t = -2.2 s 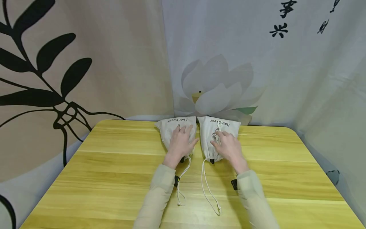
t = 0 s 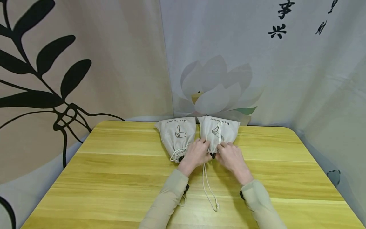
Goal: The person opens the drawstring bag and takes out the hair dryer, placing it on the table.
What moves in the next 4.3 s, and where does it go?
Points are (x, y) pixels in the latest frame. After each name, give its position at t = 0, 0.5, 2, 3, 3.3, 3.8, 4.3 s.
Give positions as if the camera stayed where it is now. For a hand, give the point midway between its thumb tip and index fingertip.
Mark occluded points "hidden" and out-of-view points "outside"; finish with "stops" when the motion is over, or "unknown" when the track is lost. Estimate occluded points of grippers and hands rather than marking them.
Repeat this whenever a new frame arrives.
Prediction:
left hand: (205, 150) (205, 147) (204, 145) (202, 143) (201, 143) (200, 143) (198, 145)
right hand: (215, 152) (217, 148) (220, 146) (225, 147) (227, 145) (229, 145) (232, 147)

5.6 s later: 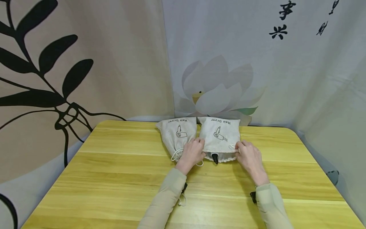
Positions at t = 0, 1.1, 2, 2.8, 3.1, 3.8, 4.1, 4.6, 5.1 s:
beige drawstring hair dryer bag: (220, 137) (221, 138) (221, 136) (222, 137) (221, 136) (221, 137) (221, 139) (223, 143) (226, 149)
white hair dryer with black cord: (215, 156) (215, 156) (215, 156) (217, 155) (216, 157) (218, 156) (221, 155) (227, 159) (240, 164)
left hand: (199, 148) (197, 152) (207, 144) (209, 148) (203, 148) (203, 149) (204, 149) (210, 154) (210, 150)
right hand: (233, 151) (242, 154) (221, 156) (213, 153) (211, 152) (213, 152) (216, 156) (225, 162) (236, 165)

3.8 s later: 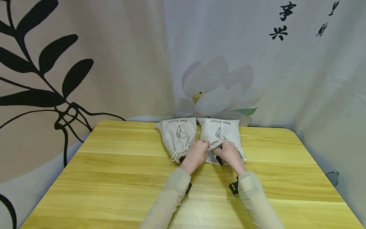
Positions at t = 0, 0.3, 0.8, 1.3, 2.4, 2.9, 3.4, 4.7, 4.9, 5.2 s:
beige drawstring hair dryer bag: (221, 137) (221, 140) (223, 143) (226, 150) (230, 156) (232, 156) (233, 156) (231, 152) stops
white hair dryer with black cord: (218, 156) (221, 155) (227, 159) (241, 165) (255, 170) (259, 172) (262, 171) (257, 164) stops
left hand: (203, 149) (204, 150) (210, 155) (211, 150) (199, 144) (199, 145) (199, 145) (210, 148) stops
right hand: (213, 153) (216, 156) (225, 163) (236, 166) (250, 170) (255, 171) (257, 171) (250, 166) stops

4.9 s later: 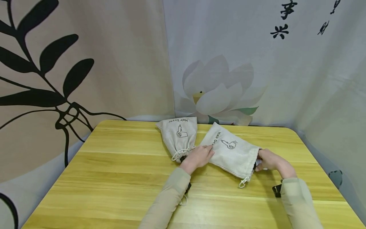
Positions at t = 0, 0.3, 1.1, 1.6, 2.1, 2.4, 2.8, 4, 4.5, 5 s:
left hand: (210, 148) (211, 149) (213, 152) stops
right hand: (251, 166) (251, 167) (257, 167) (257, 169) (252, 166) (253, 166) (254, 166) (261, 169) stops

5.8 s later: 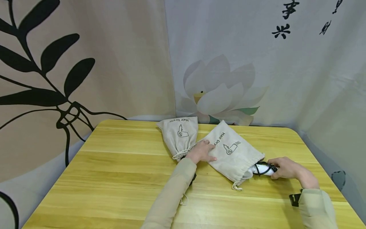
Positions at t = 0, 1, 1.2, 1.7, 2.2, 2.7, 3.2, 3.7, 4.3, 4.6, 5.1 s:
white hair dryer with black cord: (258, 169) (257, 169) (255, 169) (253, 170) (252, 169) (252, 171) (254, 173) (259, 176) (265, 181) (270, 183) (266, 168)
left hand: (212, 152) (225, 164) stops
right hand: (265, 172) (265, 172) (265, 173) (265, 173) (265, 174) (267, 177) (271, 180) (277, 183) (285, 187) (289, 187) (284, 179)

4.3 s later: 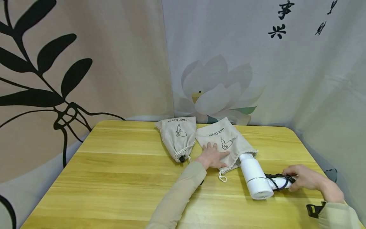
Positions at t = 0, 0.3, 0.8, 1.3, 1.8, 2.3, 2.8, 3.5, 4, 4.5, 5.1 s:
beige drawstring hair dryer bag: (225, 145) (226, 146) (225, 146) (226, 147) (229, 148) (232, 149) (232, 149) (231, 149) (231, 149) (233, 149) (237, 150)
white hair dryer with black cord: (262, 179) (267, 181) (263, 166) (267, 148) (270, 141) stops
left hand: (225, 158) (225, 160) (223, 162) (223, 164) (222, 167) (223, 167) (222, 166) (217, 161) (191, 139) (182, 140) (184, 143)
right hand: (282, 185) (286, 185) (281, 177) (277, 167) (275, 161) (271, 158) (268, 157) (237, 154) (227, 161) (227, 163) (231, 162)

